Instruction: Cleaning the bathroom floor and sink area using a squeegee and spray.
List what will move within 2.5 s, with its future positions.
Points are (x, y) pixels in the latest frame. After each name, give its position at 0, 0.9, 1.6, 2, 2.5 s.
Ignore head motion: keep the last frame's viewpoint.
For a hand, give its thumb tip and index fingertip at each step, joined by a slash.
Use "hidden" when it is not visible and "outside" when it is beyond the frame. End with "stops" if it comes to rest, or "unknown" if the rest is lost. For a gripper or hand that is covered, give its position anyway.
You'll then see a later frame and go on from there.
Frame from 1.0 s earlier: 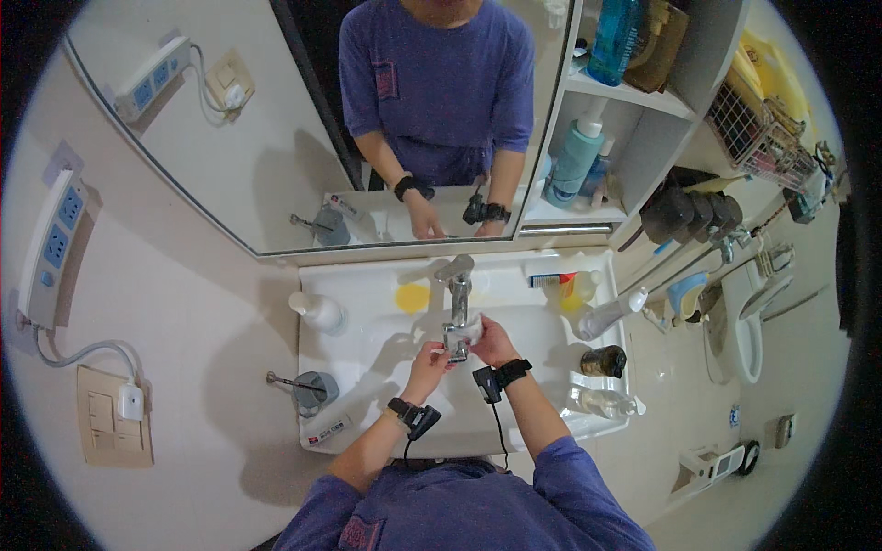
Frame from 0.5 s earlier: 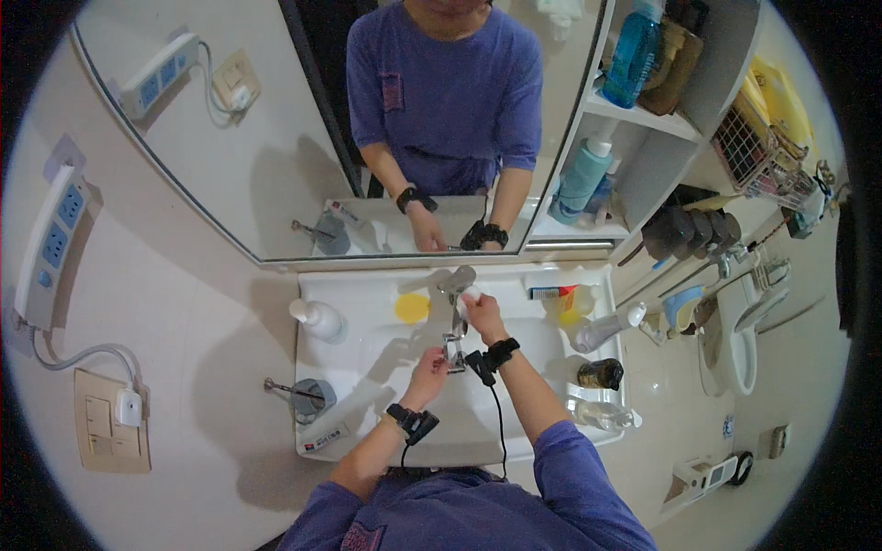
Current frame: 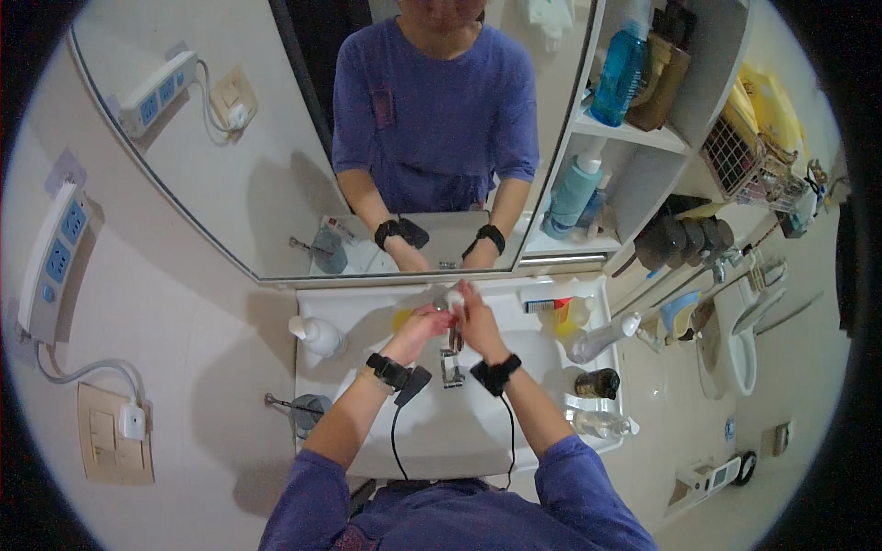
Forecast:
right hand: (456, 306)/(461, 281) (457, 303)/(449, 291) (463, 310)/(460, 300) (464, 303)/(457, 293) (459, 285)/(442, 291)

